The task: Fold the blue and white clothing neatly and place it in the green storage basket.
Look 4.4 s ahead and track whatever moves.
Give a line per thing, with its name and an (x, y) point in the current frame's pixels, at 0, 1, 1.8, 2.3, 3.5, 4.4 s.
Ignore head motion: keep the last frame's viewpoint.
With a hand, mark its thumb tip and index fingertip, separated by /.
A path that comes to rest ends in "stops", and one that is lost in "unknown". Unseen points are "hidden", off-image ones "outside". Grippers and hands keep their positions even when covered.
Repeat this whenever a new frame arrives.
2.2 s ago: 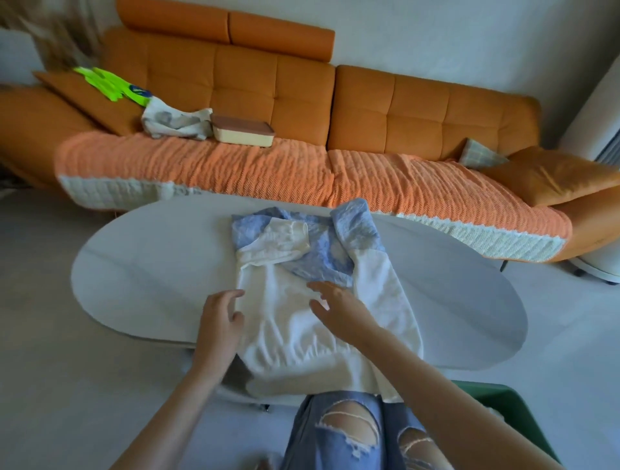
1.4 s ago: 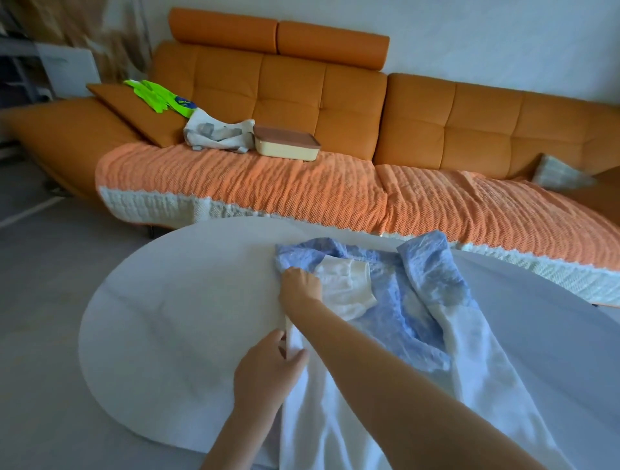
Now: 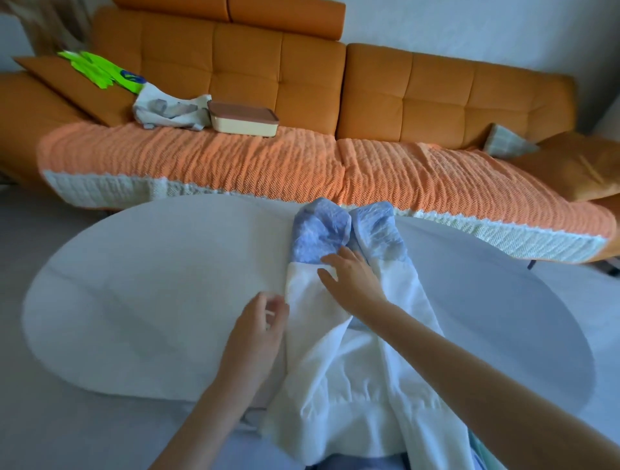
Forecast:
blue and white sweatshirt: (354, 334) (372, 337) (371, 337) (372, 344) (366, 310) (364, 311)
left hand: (284, 301)/(282, 302) outside (329, 443)/(325, 442) (282, 447)/(299, 411) (307, 329)/(302, 342) (293, 372)/(316, 337)
right hand: (318, 267)/(320, 252) (396, 389)/(372, 356) (383, 391)/(372, 367) (505, 417)/(438, 374) (434, 325)/(433, 333) (435, 379)/(416, 344)

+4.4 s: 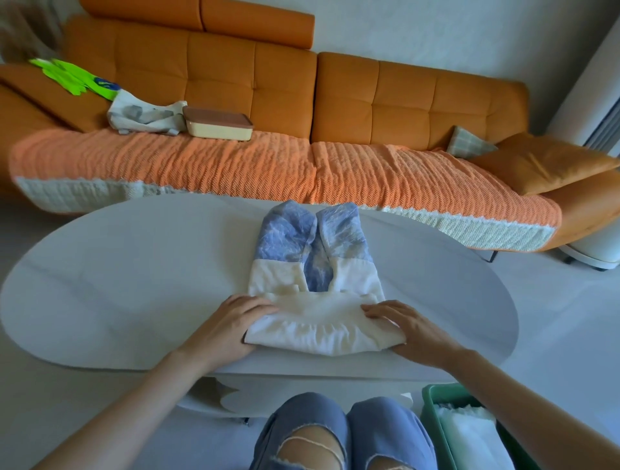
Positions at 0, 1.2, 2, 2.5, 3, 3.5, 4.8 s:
blue and white sweatshirt: (318, 286) (315, 288) (313, 281) (312, 294) (312, 294) (363, 326) outside
left hand: (256, 342)/(277, 311) (266, 345)/(274, 281) (247, 239)/(240, 273) (257, 286)/(240, 270) (255, 284)/(255, 284) (303, 310)/(315, 298) (472, 416)/(483, 414)
right hand: (380, 340)/(365, 313) (368, 353)/(356, 281) (370, 259)/(370, 279) (362, 281)/(383, 275) (365, 293)/(371, 277) (418, 343)/(425, 319) outside

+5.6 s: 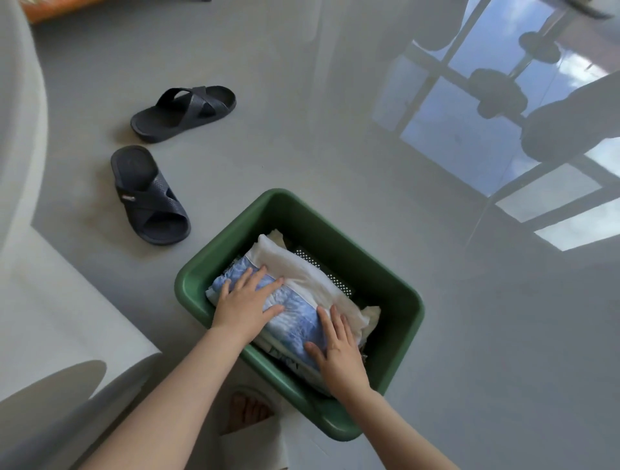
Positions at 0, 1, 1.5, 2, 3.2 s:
blue and white sweatshirt: (291, 302) (360, 289) hidden hidden hidden
green storage basket: (300, 312) (362, 300) hidden hidden hidden
left hand: (285, 299)/(282, 273) (233, 260)/(233, 233) unknown
right hand: (304, 337)/(319, 302) (499, 335)/(520, 296) unknown

